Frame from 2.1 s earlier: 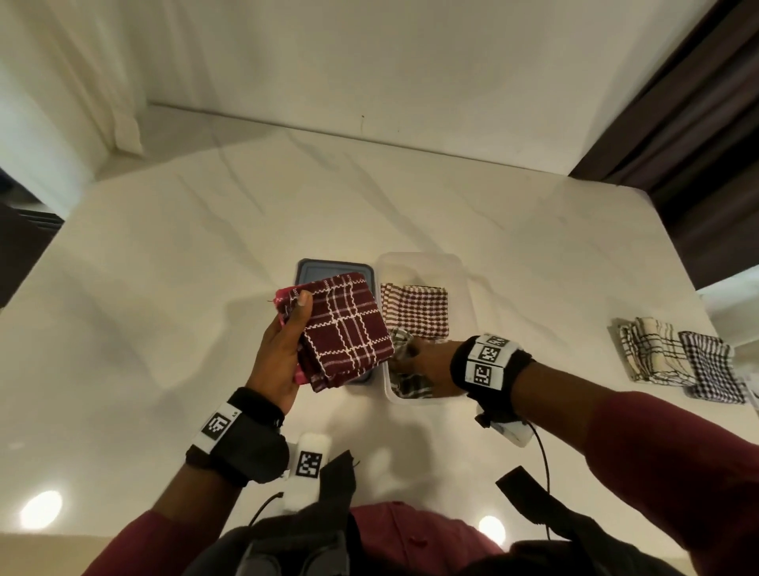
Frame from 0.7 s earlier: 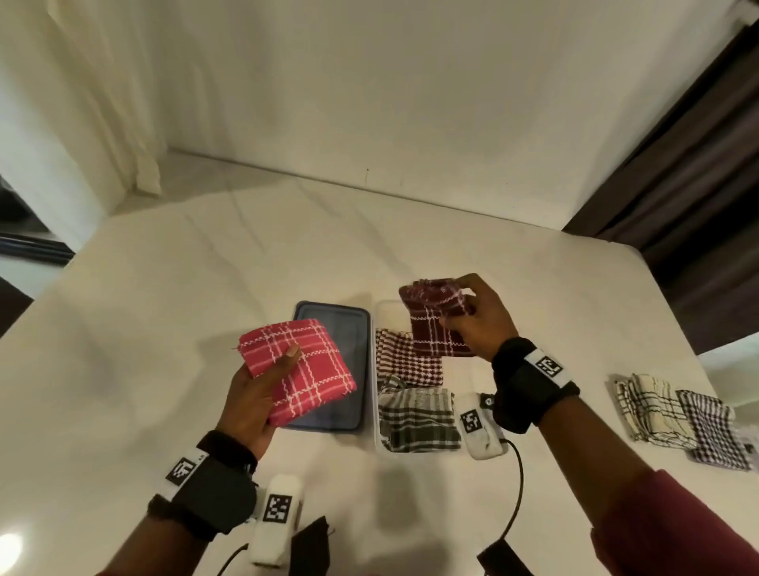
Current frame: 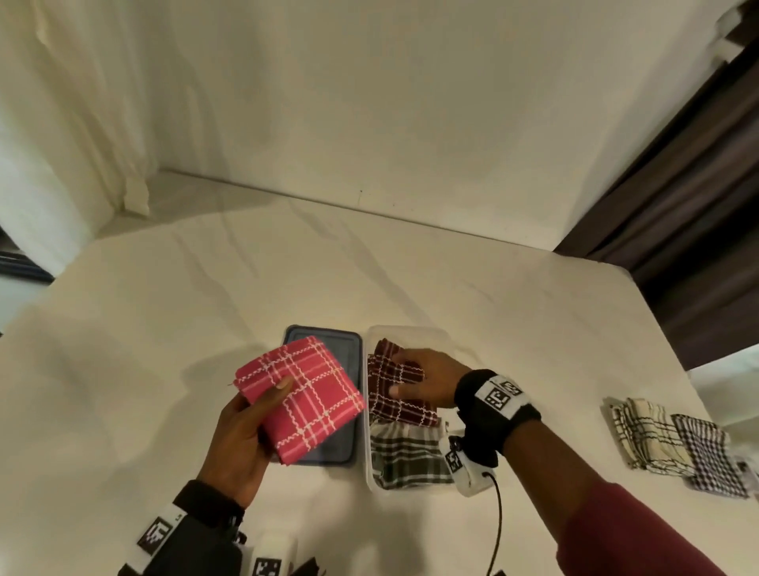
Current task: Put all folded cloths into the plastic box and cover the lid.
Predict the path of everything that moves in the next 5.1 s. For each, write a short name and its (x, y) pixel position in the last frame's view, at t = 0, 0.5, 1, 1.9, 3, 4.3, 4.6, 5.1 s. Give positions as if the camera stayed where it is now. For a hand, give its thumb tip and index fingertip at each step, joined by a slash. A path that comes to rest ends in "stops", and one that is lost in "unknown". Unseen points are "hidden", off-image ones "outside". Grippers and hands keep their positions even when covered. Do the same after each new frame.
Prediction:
maroon plaid cloth: (396, 385) (450, 381) (450, 381) (450, 381) (450, 381) (450, 381) (450, 381) hidden
pink plaid cloth: (301, 397) (424, 422) (422, 437) (466, 452) (502, 460) stops
cream plaid cloth: (651, 436) (651, 436) (651, 436) (651, 436) (681, 437) (485, 436) (495, 443) (635, 470)
black-and-white checked cloth: (710, 455) (710, 455) (710, 455) (710, 455) (700, 454) (494, 364) (482, 373) (549, 385)
left hand: (289, 400)/(288, 363) (417, 427)/(393, 367) (408, 461)/(415, 414) (461, 477)/(463, 413) (664, 426)/(624, 425) (412, 411)/(402, 382) (419, 416)/(411, 387) (502, 426)/(494, 392)
right hand: (389, 391)/(391, 356) (433, 426)/(450, 375) (426, 447)/(426, 398) (480, 460)/(465, 435) (696, 460)/(711, 461) (505, 374)/(498, 354) (477, 397)/(468, 374) (499, 429)/(478, 410)

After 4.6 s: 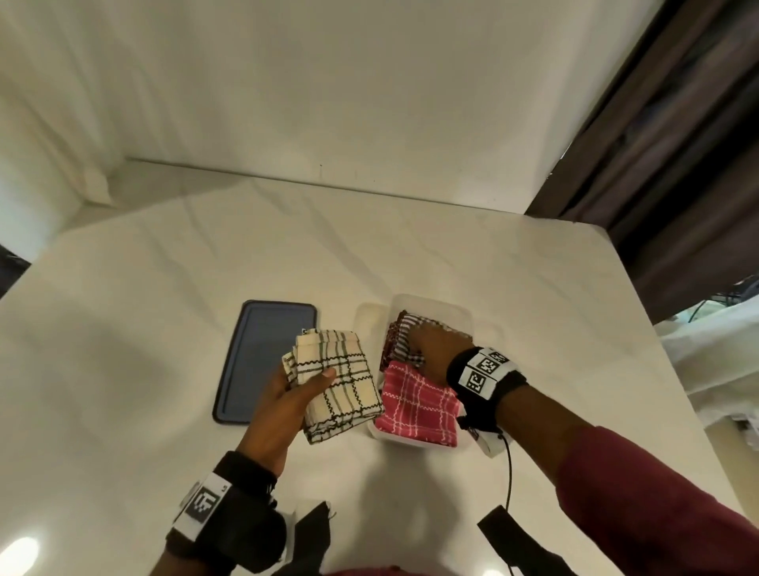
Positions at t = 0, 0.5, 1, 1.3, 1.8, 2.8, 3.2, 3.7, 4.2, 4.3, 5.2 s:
cream plaid cloth: (336, 382) (426, 394) (438, 420) (433, 410) (455, 377) (455, 377) (455, 377) hidden hidden hidden hidden
black-and-white checked cloth: (412, 334) (440, 336) (440, 336) (440, 336) (440, 336) (440, 336) hidden hidden hidden hidden hidden
blue-grey box lid: (261, 357) (261, 357) (261, 357) (261, 357) (261, 357) (356, 273) (439, 289) (423, 340) (408, 333) (409, 331) (413, 326)
clear plastic box: (422, 369) (422, 369) (422, 369) (422, 369) (422, 369) (422, 369) (422, 369) (422, 369) (422, 369) (422, 369) (411, 339)
left hand: (330, 373)/(329, 348) (398, 377)/(402, 348) (409, 417)/(389, 410) (420, 409)/(417, 360) (427, 411)/(404, 353) (358, 327)/(339, 304) (418, 322)/(424, 328) (393, 375)/(378, 339) (370, 369)/(358, 356) (374, 371)/(357, 368) (360, 350)/(352, 353)
right hand: (414, 358)/(408, 337) (408, 383)/(396, 367) (423, 386)/(406, 359) (421, 392)/(416, 342) (426, 390)/(448, 337) (411, 349)/(437, 306) (421, 335)/(464, 285) (408, 372)/(453, 324) (393, 362)/(438, 317) (398, 361)/(441, 315) (425, 383)/(431, 424)

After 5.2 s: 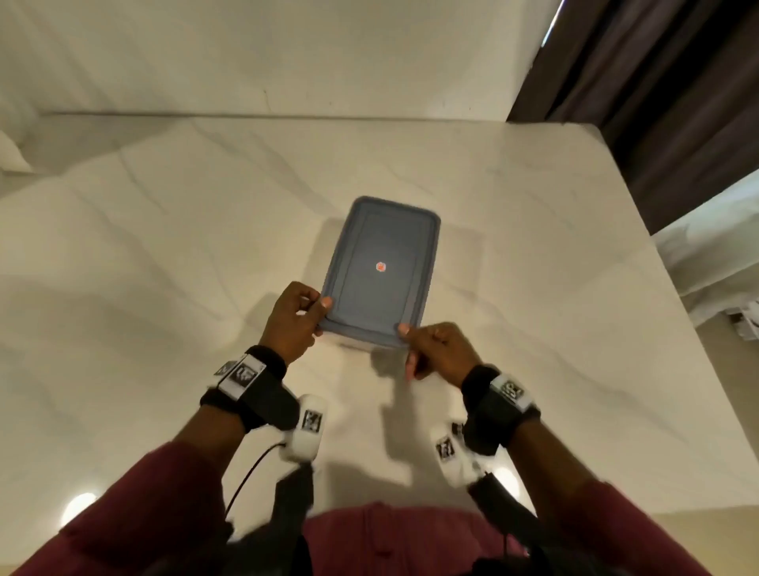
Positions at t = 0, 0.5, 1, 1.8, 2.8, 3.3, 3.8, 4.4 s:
blue-grey box lid: (381, 268) (366, 291) (352, 306) (332, 314) (289, 349) (288, 351) (325, 335) (632, 303)
clear plastic box: (379, 283) (373, 286) (360, 288) (332, 310) (237, 365) (209, 387) (298, 353) outside
left hand: (327, 301)/(318, 306) (305, 271)/(306, 271) (298, 328)/(287, 331) (258, 290)/(264, 287) (240, 392)/(234, 409) (255, 427)/(242, 451) (283, 395)/(267, 420) (577, 342)/(554, 355)
right hand: (398, 327)/(409, 368) (449, 287)/(455, 313) (425, 302)/(432, 319) (404, 284)/(408, 315) (322, 257)/(335, 283) (316, 255)/(341, 276) (358, 259)/(376, 287) (582, 373)/(591, 337)

